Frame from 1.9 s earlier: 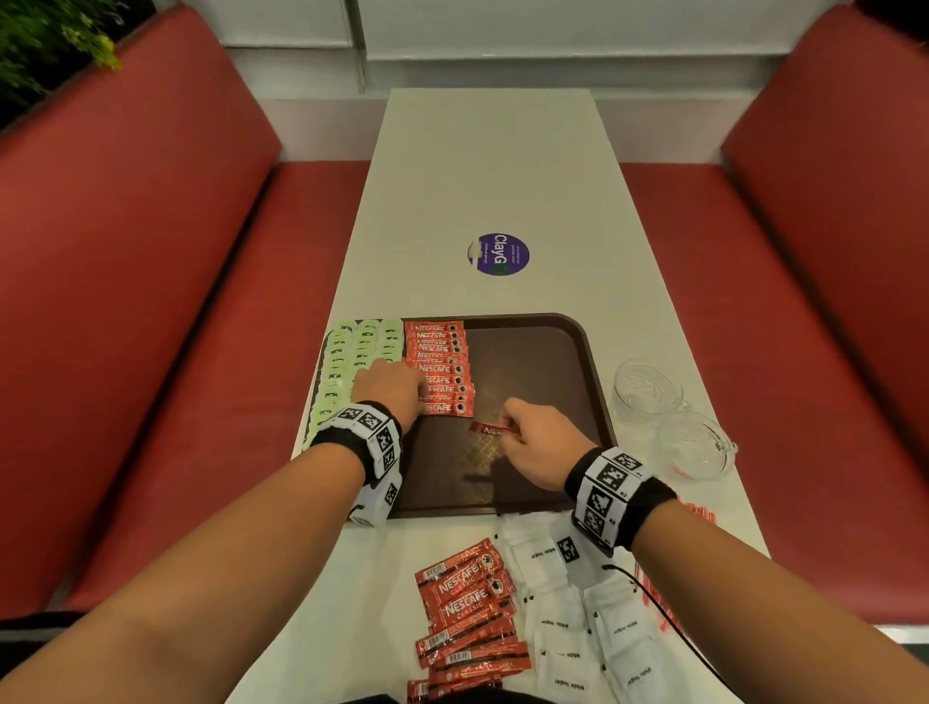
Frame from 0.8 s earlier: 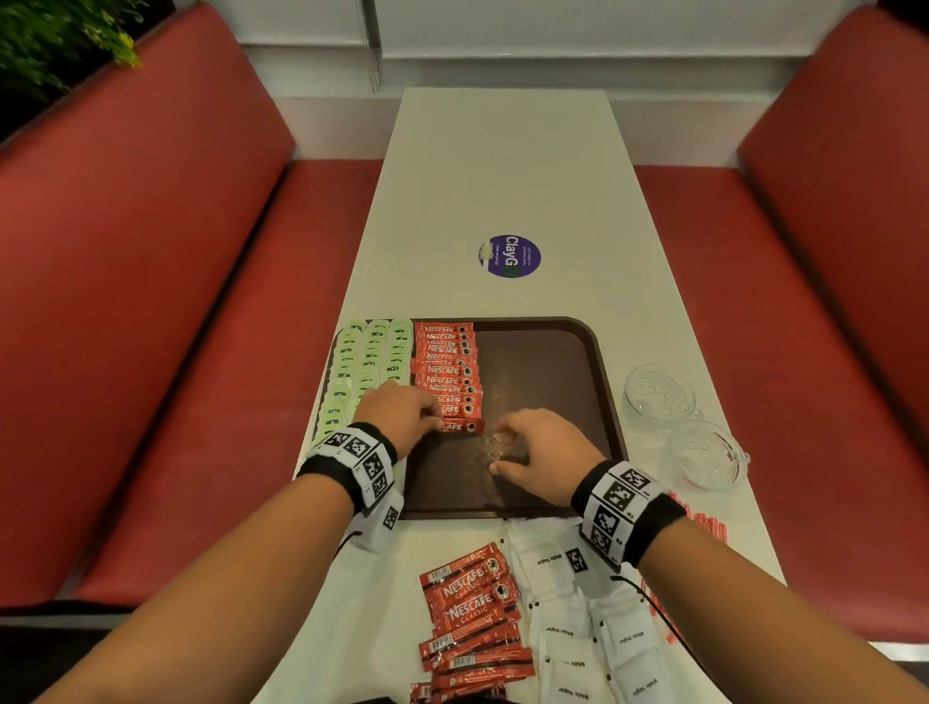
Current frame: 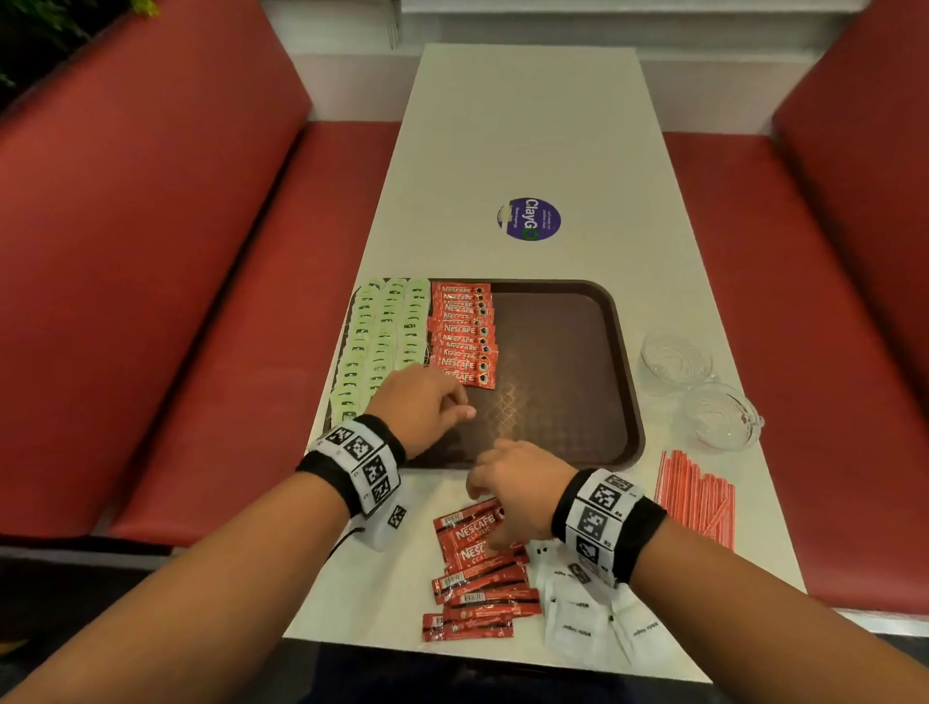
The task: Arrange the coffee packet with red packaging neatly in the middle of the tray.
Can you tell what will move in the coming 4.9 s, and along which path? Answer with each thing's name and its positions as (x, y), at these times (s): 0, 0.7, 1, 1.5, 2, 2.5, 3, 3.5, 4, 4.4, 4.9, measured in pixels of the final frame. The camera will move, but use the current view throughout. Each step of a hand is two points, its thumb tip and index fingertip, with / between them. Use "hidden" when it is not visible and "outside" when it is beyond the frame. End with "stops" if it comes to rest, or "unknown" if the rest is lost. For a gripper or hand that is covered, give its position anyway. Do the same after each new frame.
red Nescafe coffee packet: (464, 512) (461, 514) (463, 492) (449, 460) (465, 396) (473, 392) (470, 386) stops
red Nescafe coffee packet: (470, 533) (470, 533) (470, 533) (452, 483) (505, 439) (516, 423) (509, 403) (469, 395) stops
red Nescafe coffee packet: (467, 630) (467, 630) (461, 634) (466, 605) (466, 605) (466, 605) (466, 605) (466, 605) (466, 605) (459, 613) hidden
red Nescafe coffee packet: hidden hidden hidden hidden hidden hidden hidden hidden hidden (459, 490) (437, 497)
left hand: (476, 409)/(463, 411) (464, 529)/(457, 513) (451, 511)/(444, 499) (430, 473)/(426, 472) (449, 387)/(449, 386) (465, 392)/(466, 377) (504, 399)/(503, 395) (456, 391)/(448, 389) (464, 415)/(457, 410) (434, 521)/(440, 507) (419, 508)/(415, 504)
right hand: (482, 547)/(473, 495) (498, 634)/(478, 537) (479, 597)/(475, 531) (467, 522)/(480, 509) (507, 447)/(516, 438) (527, 422)/(520, 417) (522, 406)/(504, 398) (497, 468)/(502, 446) (470, 573)/(447, 543) (467, 589)/(460, 582) (475, 527)/(471, 525)

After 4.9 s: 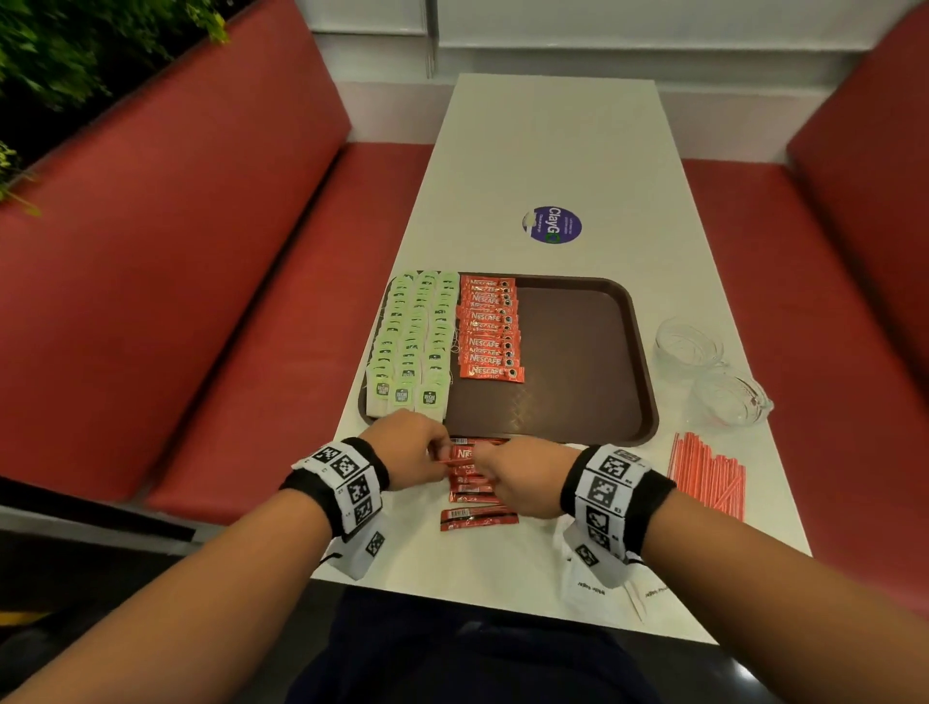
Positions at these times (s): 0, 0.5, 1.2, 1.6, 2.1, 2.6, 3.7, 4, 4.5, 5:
red Nescafe coffee packet: (464, 453) (483, 420) (497, 383) (492, 381) (493, 381) (492, 372) stops
red Nescafe coffee packet: (485, 443) (512, 407) (541, 368) (522, 384) (522, 375) (508, 361) (497, 388) (489, 386) stops
red Nescafe coffee packet: hidden (482, 455) (482, 455) (482, 455) (482, 455) (482, 455) (482, 455) (482, 455) (480, 455) (513, 426)
left hand: (446, 468)/(443, 464) (475, 438)/(463, 430) (487, 379)/(480, 376) (484, 376)/(478, 369) (487, 368)/(480, 363) (492, 360)/(488, 360) (488, 381)/(485, 374) (478, 439)/(473, 436) (470, 452)/(471, 441) (467, 452)/(461, 448)
right hand: (498, 484)/(495, 480) (502, 424)/(502, 421) (547, 367)/(551, 386) (533, 396)/(515, 366) (525, 391)/(518, 373) (521, 368)/(514, 342) (532, 440)/(534, 433) (508, 458)/(503, 448) (506, 469)/(504, 467) (550, 439)/(516, 409)

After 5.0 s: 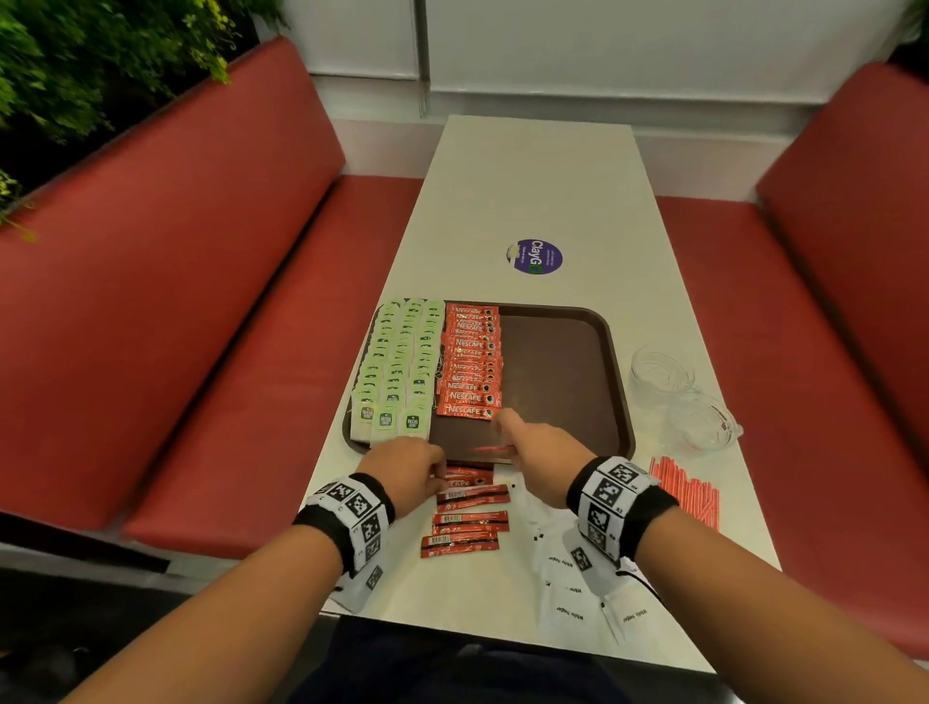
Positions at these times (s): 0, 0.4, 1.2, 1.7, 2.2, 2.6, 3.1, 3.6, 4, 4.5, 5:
red Nescafe coffee packet: (462, 478) (481, 449) (478, 424) (470, 410) (470, 410) (470, 410) (470, 410) (470, 410) (470, 410) (470, 410) hidden
red Nescafe coffee packet: (493, 450) (493, 432) (515, 403) (509, 411) (473, 425) stops
red Nescafe coffee packet: (473, 496) (473, 496) (473, 496) (473, 496) (473, 496) (473, 496) (473, 496) (452, 484) (457, 479) (467, 447) (473, 435)
red Nescafe coffee packet: hidden (462, 468) (462, 468) (462, 468) (462, 468) (462, 468) (462, 468) (473, 467) (482, 457) (497, 436) (511, 429)
left hand: (449, 476)/(443, 472) (472, 451)/(468, 444) (474, 415)/(470, 406) (482, 371)/(470, 392) (455, 410)/(452, 413) (457, 407)/(451, 409) (456, 463)/(463, 457) (435, 489)/(445, 463) (441, 473)/(442, 469) (458, 436)/(460, 437) (456, 422)/(453, 417)
right hand: (529, 463)/(496, 434) (499, 448)/(499, 442) (524, 409)/(529, 414) (517, 412)/(517, 413) (503, 425)/(507, 399) (487, 484)/(483, 470) (490, 490)/(482, 488) (495, 481)/(489, 476) (498, 462)/(499, 463) (490, 445)/(493, 448) (520, 432)/(526, 434)

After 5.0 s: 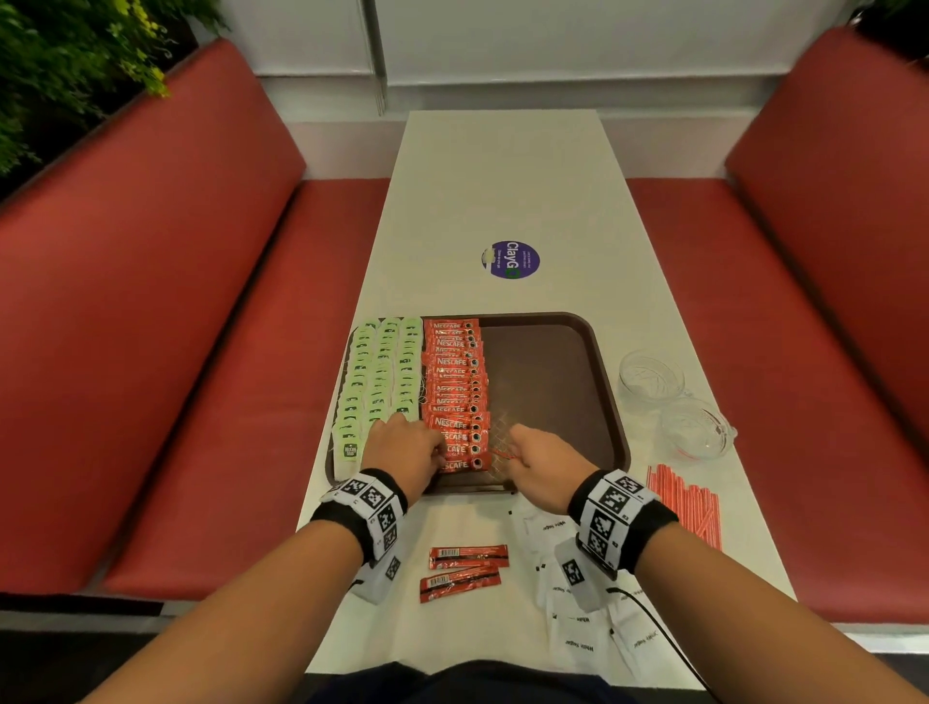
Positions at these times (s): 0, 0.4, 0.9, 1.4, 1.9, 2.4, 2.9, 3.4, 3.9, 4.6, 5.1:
red Nescafe coffee packet: (502, 459) (500, 453) (488, 450) (462, 465) (464, 461) (454, 465) (454, 465) hidden hidden hidden hidden
red Nescafe coffee packet: (469, 556) (469, 556) (469, 556) (469, 556) (469, 556) (465, 535) (479, 488) (490, 463) (509, 442) (467, 452) (462, 462)
red Nescafe coffee packet: (460, 584) (460, 584) (460, 584) (460, 584) (460, 584) (465, 580) (449, 513) (469, 480) (464, 472) stops
left hand: (445, 450)/(441, 444) (456, 452)/(453, 444) (481, 443)/(476, 452) (452, 459)/(444, 457) (459, 460)/(442, 461) (460, 592)/(445, 561) (438, 519)/(430, 520) (467, 475)/(466, 459) (455, 465)/(446, 458) (460, 444)/(459, 443) (449, 466)/(445, 454)
right hand: (512, 459)/(518, 463) (511, 458)/(515, 458) (493, 454)/(489, 449) (482, 499)/(489, 487) (476, 560)/(477, 531) (488, 529)/(480, 529) (496, 493)/(491, 482) (493, 476)/(488, 478) (520, 448)/(524, 452) (487, 444)/(482, 435) (497, 449)/(493, 430)

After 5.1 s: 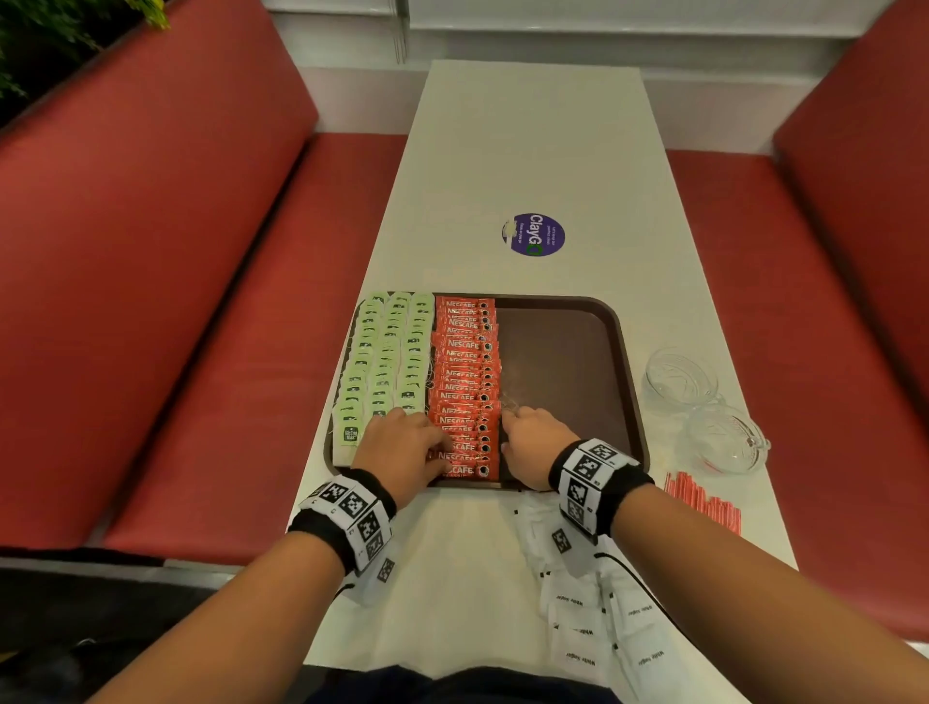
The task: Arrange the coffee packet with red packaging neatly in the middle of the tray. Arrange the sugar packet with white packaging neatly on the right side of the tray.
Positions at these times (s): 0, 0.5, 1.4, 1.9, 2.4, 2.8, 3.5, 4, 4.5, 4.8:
white sugar packet: hidden hidden (559, 478) (573, 421) (564, 383) (520, 305) (523, 316) (526, 317) (530, 319) (533, 320)
white sugar packet: hidden hidden hidden hidden hidden (594, 376) (584, 378) (585, 363) (579, 350) (535, 296)
white sugar packet: hidden hidden hidden hidden hidden hidden (615, 368) (619, 354) (625, 352) (622, 360)
left hand: (454, 458)/(451, 444) (473, 448)/(467, 439) (549, 460)/(542, 467) (555, 404)/(567, 403) (551, 389)/(540, 386) (512, 309)/(502, 291) (520, 317)/(521, 307) (589, 303)/(577, 312) (572, 341)/(570, 341) (524, 283)/(523, 283)
right hand: (507, 444)/(503, 421) (527, 436)/(520, 422) (559, 508)/(564, 469) (569, 436)/(550, 417) (574, 381)/(560, 373) (589, 381)/(576, 368) (577, 379)/(578, 367) (584, 371)/(584, 350) (582, 363)/(589, 348) (602, 364)/(596, 358)

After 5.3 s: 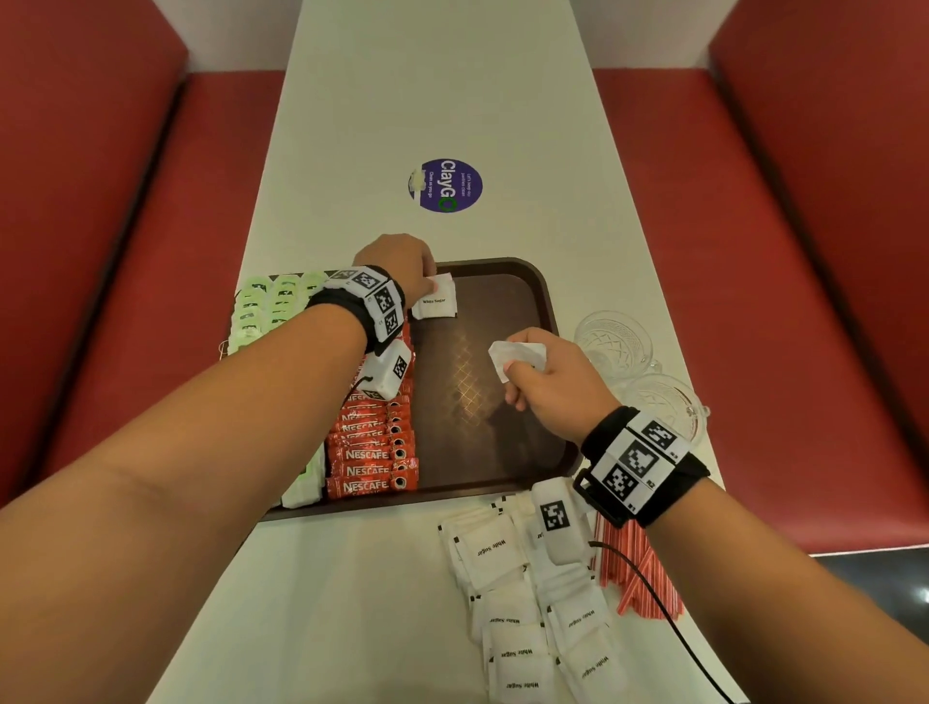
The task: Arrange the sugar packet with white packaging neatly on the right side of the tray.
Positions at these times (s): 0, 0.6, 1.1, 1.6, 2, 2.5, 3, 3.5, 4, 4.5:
white sugar packet: (517, 359) (513, 349) (445, 276) (440, 304) (443, 305) (434, 309) (434, 309) (434, 309) (434, 309) hidden
white sugar packet: hidden hidden hidden hidden hidden hidden hidden (438, 421) (448, 371) (436, 311)
small bunch of white sugar packets: hidden (486, 546) (486, 546) (486, 546) (486, 554) (492, 509) (480, 488) (475, 432) (482, 388) (502, 386)
left hand: (435, 284)/(431, 277) (515, 319)/(504, 320) (432, 264)/(428, 265) (443, 306)/(440, 292) (453, 326)/(452, 311) (481, 515)/(461, 492) (473, 498)/(470, 479) (462, 446)/(448, 430) (441, 368)/(445, 363) (431, 308)/(424, 299)
right hand: (508, 359)/(500, 358) (505, 354)/(511, 340) (501, 441)/(506, 413) (482, 549)/(473, 502) (484, 560)/(472, 517) (484, 516)/(486, 491) (446, 524)/(474, 489) (451, 434)/(472, 432) (473, 374)/(468, 381) (499, 378)/(491, 375)

